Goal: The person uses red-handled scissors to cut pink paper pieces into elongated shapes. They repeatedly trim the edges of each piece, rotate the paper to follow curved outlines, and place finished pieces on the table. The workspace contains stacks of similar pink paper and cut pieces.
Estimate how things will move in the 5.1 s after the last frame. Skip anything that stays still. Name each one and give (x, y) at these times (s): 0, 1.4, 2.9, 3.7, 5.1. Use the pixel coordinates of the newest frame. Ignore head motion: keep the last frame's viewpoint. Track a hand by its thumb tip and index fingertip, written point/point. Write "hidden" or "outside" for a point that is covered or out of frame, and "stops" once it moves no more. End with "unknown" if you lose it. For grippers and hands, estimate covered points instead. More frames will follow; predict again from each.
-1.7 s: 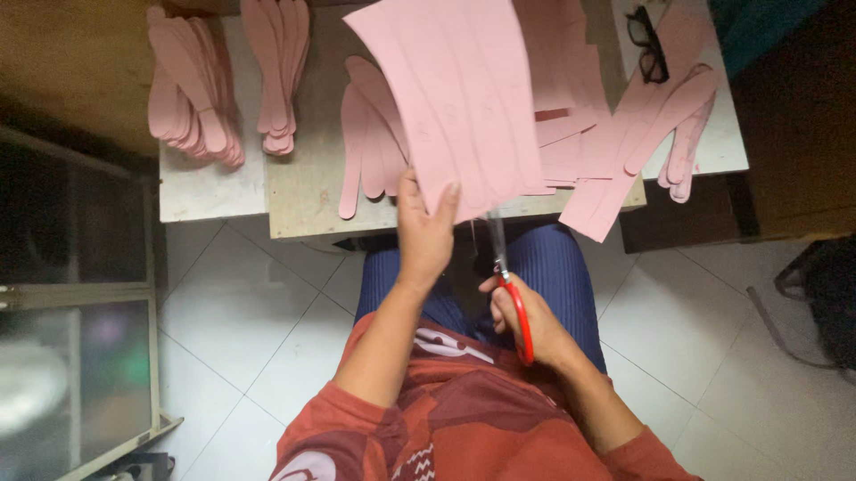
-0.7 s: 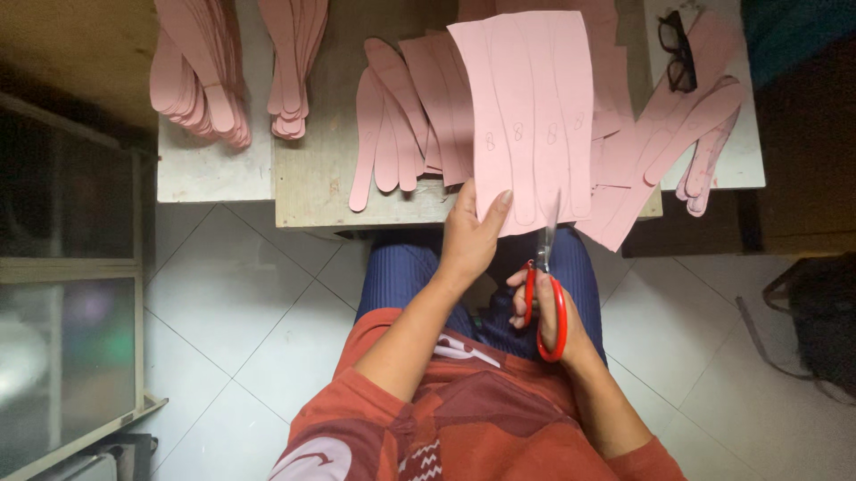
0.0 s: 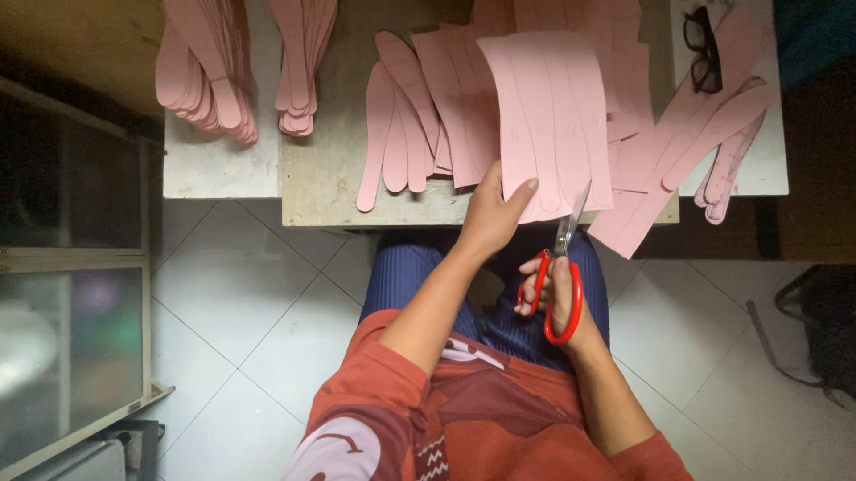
red-handled scissors: (562, 251) (531, 286) (537, 279) (540, 276) (551, 284)
pink paper sheet with traced outlines: (551, 123) (514, 117) (530, 119) (521, 121) (531, 148)
left hand: (536, 177)/(527, 163) (496, 208)/(479, 169) (498, 207)/(487, 172) (496, 200)/(487, 165) (507, 214)/(503, 183)
right hand: (566, 253)/(523, 267) (534, 323)/(499, 290) (531, 294)/(520, 313) (528, 289)/(530, 313) (536, 308)/(528, 311)

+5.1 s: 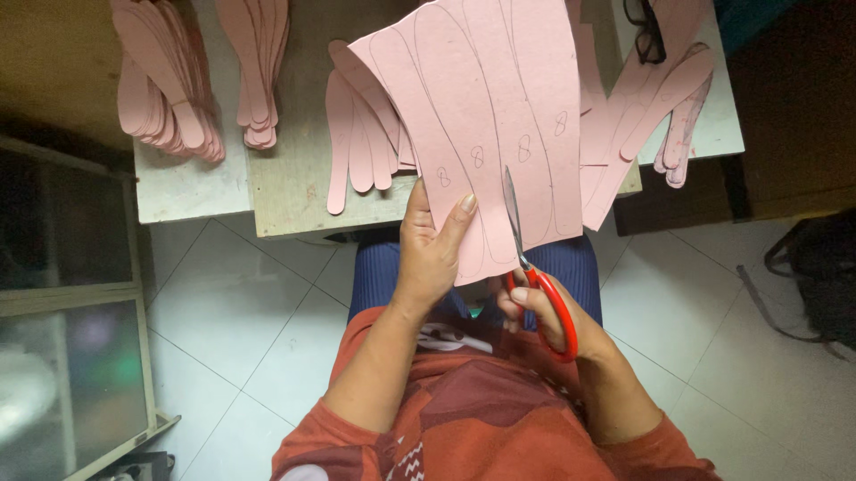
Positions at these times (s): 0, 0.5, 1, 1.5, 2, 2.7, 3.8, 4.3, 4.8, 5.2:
red-handled scissors: (526, 265) (521, 263) (521, 263) (523, 267) (511, 260) (510, 253) (509, 250) (511, 249) stops
pink paper sheet with traced outlines: (484, 134) (481, 133) (480, 133) (478, 134) (463, 139) (470, 155) (471, 157) (469, 157) (474, 182) (474, 190)
left hand: (470, 200)/(463, 170) (470, 200)/(462, 171) (470, 196)/(461, 168) (471, 196)/(462, 166) (450, 183)/(443, 156) (457, 198)/(454, 174) (461, 200)/(456, 174) (458, 199)/(454, 175) (455, 173)/(444, 149) (460, 177)/(447, 153)
right hand: (514, 289)/(508, 293) (509, 280)/(503, 292) (509, 280)/(505, 291) (507, 274)/(501, 281) (522, 280)/(497, 295) (517, 258)/(496, 294) stops

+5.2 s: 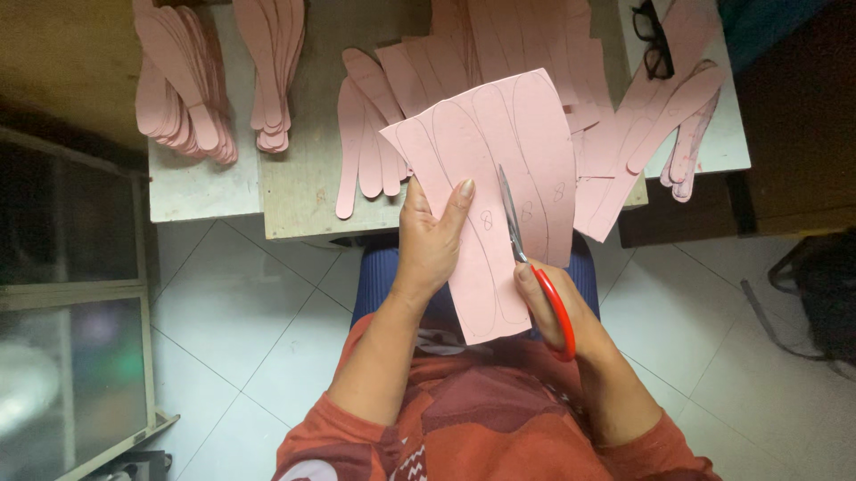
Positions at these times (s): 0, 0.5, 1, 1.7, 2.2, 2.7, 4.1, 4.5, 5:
red-handled scissors: (522, 258) (522, 259) (525, 243) (529, 242) (529, 236) (529, 235) (512, 164) (513, 147) (508, 124)
pink paper sheet with traced outlines: (481, 198) (480, 200) (487, 222) (484, 222) (484, 234) (480, 249) (453, 206) (443, 188) (434, 171)
left hand: (469, 185)/(456, 161) (467, 186)/(456, 164) (485, 200)/(475, 178) (485, 196)/(477, 177) (482, 185)/(475, 168) (484, 194)/(479, 177) (468, 151)/(463, 131) (465, 129)/(463, 110) (461, 116)/(458, 97)
right hand: (521, 267)/(525, 294) (524, 268)/(524, 304) (526, 255)/(514, 279) (534, 253)/(519, 286) (535, 249)/(519, 278) (538, 244)/(517, 277) (521, 172)/(506, 208) (516, 152)/(510, 192) (514, 124)/(510, 170)

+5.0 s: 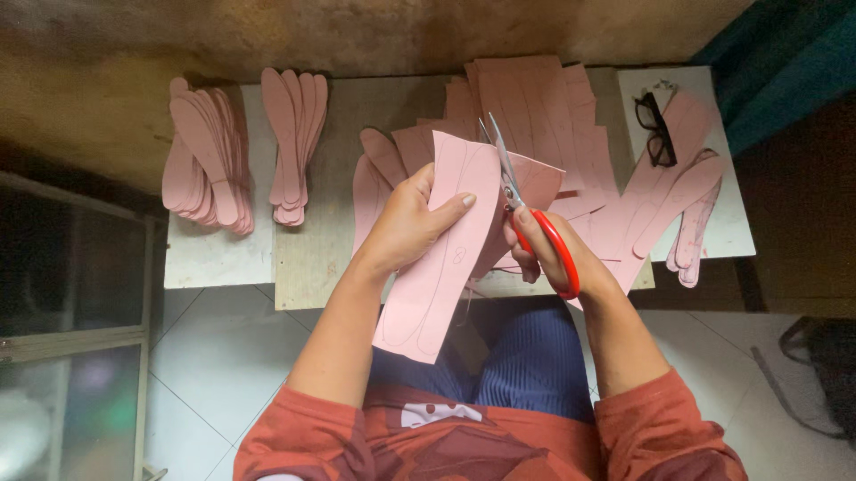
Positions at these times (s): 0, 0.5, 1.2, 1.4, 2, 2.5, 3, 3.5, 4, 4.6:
red-handled scissors: (516, 204) (532, 159) (528, 283) (522, 301) (524, 312) (527, 319) (524, 327) (533, 326) (535, 335) (532, 353)
pink paper sheet with traced outlines: (443, 247) (429, 255) (385, 267) (390, 279) (389, 289) (390, 281) (378, 250) (404, 240) (412, 222) (424, 212)
left hand: (471, 198)/(468, 178) (462, 208)/(464, 188) (460, 259)/(481, 239) (469, 274)/(490, 249) (471, 284)/(486, 260) (473, 284)/(488, 261) (457, 272)/(470, 251) (499, 281)/(502, 271) (495, 285)/(496, 264) (488, 299)/(487, 281)
right hand: (523, 206)/(517, 246) (516, 182)/(517, 202) (524, 310)/(496, 293) (517, 348)/(495, 307) (525, 359)/(495, 327) (535, 364)/(506, 346) (533, 368)/(518, 365) (548, 368)/(497, 337) (552, 378)/(514, 359) (539, 386)/(539, 394)

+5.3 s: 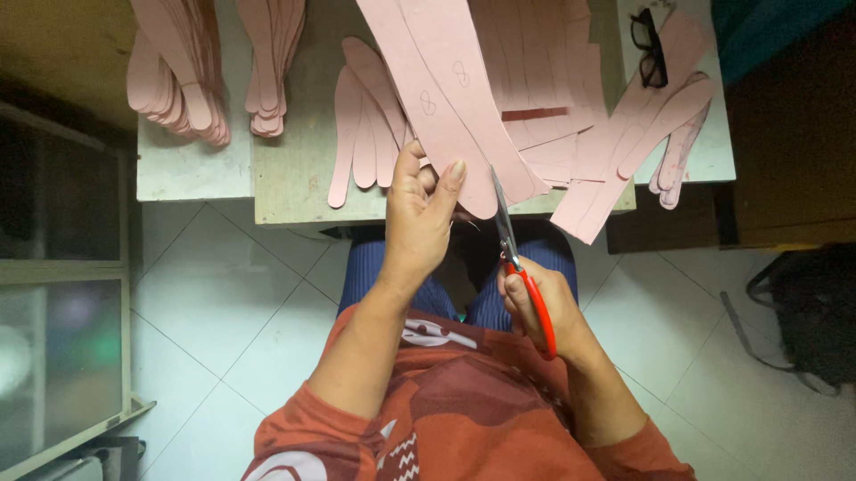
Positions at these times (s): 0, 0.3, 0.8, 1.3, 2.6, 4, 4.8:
pink paper sheet with traced outlines: (441, 87) (475, 94) (471, 98) (468, 103) (495, 123) (495, 158) (489, 160)
left hand: (461, 165)/(449, 139) (478, 178)/(464, 147) (477, 180)/(465, 148) (472, 171)/(466, 149) (480, 191)/(475, 157) (475, 197)/(466, 168) (472, 195)/(463, 166)
right hand: (509, 274)/(508, 298) (516, 260)/(492, 276) (518, 262)/(506, 292) (512, 264)/(517, 296) (520, 257)/(509, 284) (503, 282)/(490, 281) (502, 257)/(495, 259)

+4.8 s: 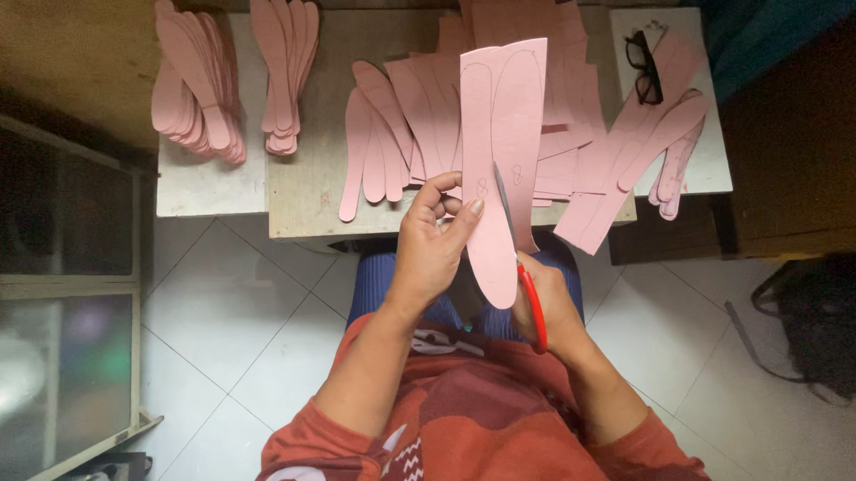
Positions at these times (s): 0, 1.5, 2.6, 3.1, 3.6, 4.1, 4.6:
red-handled scissors: (520, 265) (520, 262) (524, 270) (526, 275) (522, 274) (520, 273) (534, 285)
pink paper sheet with traced outlines: (494, 174) (495, 217) (488, 231) stops
left hand: (478, 207)/(468, 180) (487, 205)/(470, 166) (474, 199)/(466, 184) (478, 199)/(470, 184) (476, 200)/(467, 185) (474, 200)/(466, 185) (464, 175)/(463, 170)
right hand: (508, 267)/(500, 270) (496, 295)/(486, 252) (504, 310)/(485, 261) (503, 291)/(486, 271) (495, 291)/(489, 278) (488, 294)/(490, 281) (510, 312)/(496, 275)

